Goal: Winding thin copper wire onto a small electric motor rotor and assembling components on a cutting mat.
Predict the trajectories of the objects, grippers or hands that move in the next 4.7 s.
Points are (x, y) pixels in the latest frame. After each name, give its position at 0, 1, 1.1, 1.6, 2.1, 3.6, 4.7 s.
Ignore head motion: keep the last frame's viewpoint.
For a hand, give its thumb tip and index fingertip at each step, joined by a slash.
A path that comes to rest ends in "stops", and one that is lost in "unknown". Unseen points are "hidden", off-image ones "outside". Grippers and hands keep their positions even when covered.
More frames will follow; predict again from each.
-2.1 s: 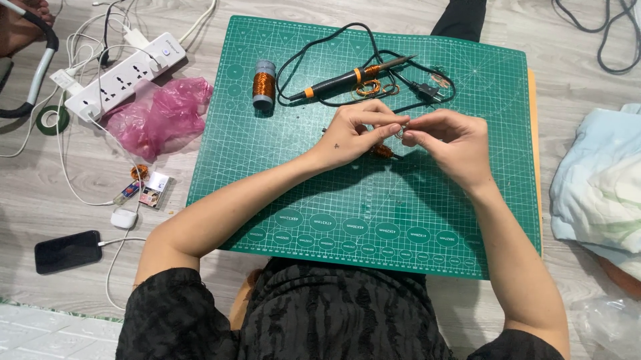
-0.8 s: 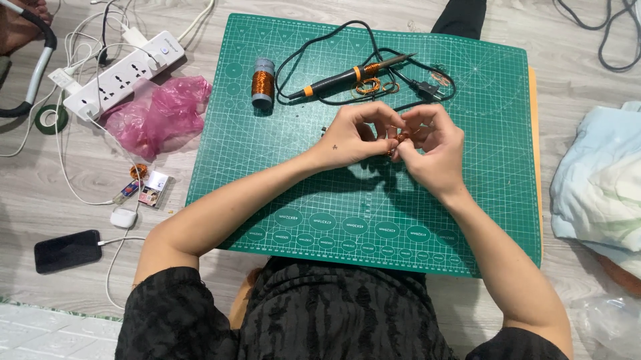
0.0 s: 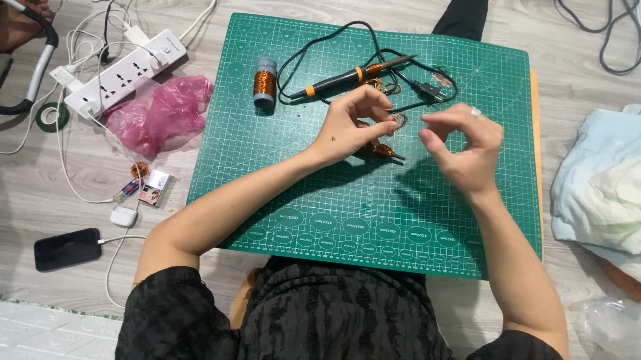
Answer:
right hand: (421, 125)/(421, 118) (409, 125)/(406, 128) (407, 125)/(405, 128) (405, 122)/(401, 121) (410, 124)/(408, 123) (401, 130)/(397, 126) (397, 127)/(395, 121)

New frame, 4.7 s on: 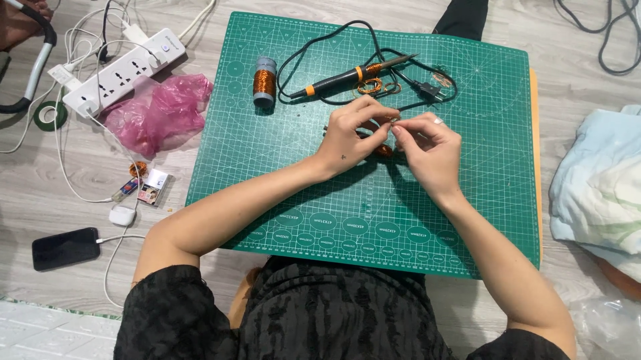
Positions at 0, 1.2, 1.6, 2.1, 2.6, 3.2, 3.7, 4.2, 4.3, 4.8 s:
small copper wire coil: (393, 122) (397, 130) (398, 141) (398, 151) (400, 151) (397, 142) stops
left hand: (389, 121)/(398, 111) (395, 125)/(403, 122) (395, 135)/(402, 139) (399, 145)/(401, 149) (398, 144)/(400, 150) (396, 133)/(402, 136) (396, 128)/(402, 122) (394, 131)/(400, 124) (395, 132)/(400, 124) (397, 144)/(402, 129)
right hand: (396, 128)/(395, 122) (420, 118)/(414, 115) (407, 132)/(405, 131) (420, 125)/(410, 126) (410, 137)/(408, 138) (417, 120)/(415, 122) (415, 126)/(412, 125) (408, 126)/(410, 126) (409, 127)/(411, 129) (411, 130)/(411, 132)

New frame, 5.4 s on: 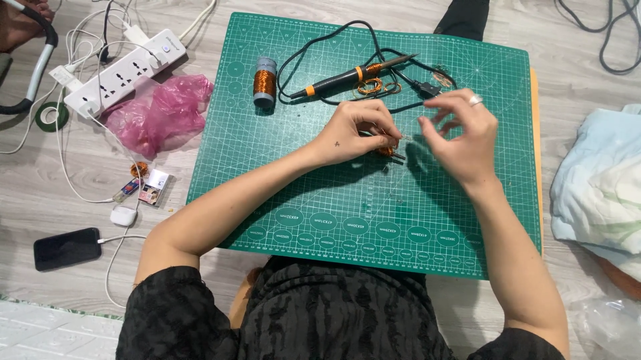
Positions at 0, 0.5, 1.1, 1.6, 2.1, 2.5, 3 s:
left hand: (397, 140)/(401, 135) (396, 146)/(400, 144) (392, 138)/(398, 137) (395, 140)/(399, 140) (394, 136)/(398, 137) (391, 131)/(396, 130) (386, 126)/(391, 125)
right hand: (424, 113)/(424, 103) (422, 121)/(418, 120) (417, 130)/(400, 125) (424, 112)/(418, 112) (440, 101)/(436, 93) (396, 159)/(409, 155) (414, 172)/(420, 171)

